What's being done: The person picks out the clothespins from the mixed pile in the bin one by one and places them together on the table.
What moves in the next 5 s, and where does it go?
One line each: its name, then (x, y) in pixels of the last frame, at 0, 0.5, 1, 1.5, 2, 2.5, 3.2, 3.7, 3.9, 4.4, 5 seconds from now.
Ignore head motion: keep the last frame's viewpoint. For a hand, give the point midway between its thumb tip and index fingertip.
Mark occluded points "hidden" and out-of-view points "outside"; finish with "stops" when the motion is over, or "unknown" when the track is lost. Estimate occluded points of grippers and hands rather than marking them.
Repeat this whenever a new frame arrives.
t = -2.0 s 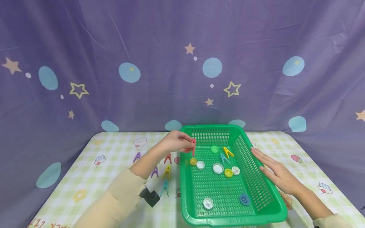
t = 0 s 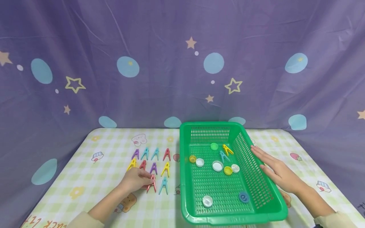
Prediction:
left hand: (148, 180) (148, 180) (147, 179) (152, 166) (185, 137) (213, 134) (215, 145) (218, 154) (218, 155) (218, 157) (226, 155)

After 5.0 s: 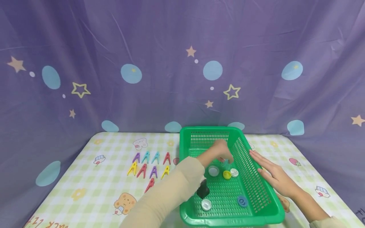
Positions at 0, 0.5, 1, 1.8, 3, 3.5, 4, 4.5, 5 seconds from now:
light blue clothespin: hidden (224, 158) (210, 161) (172, 164) (146, 174) (139, 182) (138, 184) stops
left hand: (224, 158) (221, 157) (207, 159) (169, 162) (142, 171) (136, 178) (135, 180) stops

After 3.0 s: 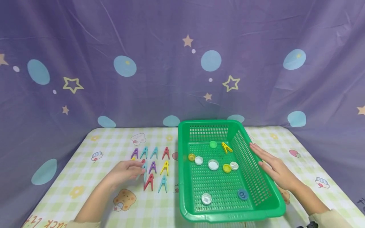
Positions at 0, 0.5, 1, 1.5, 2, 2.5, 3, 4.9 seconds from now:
light blue clothespin: (144, 171) (137, 179) (137, 181) stops
left hand: (140, 168) (134, 175) (134, 177) (132, 178) (131, 177) (148, 150) (187, 133) unknown

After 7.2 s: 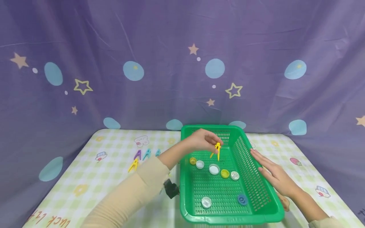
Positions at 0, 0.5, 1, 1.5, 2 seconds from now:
yellow clothespin: (217, 151) (183, 155) (145, 167) (128, 175) (128, 179)
left hand: (217, 149) (181, 151) (143, 162) (126, 171) (125, 176)

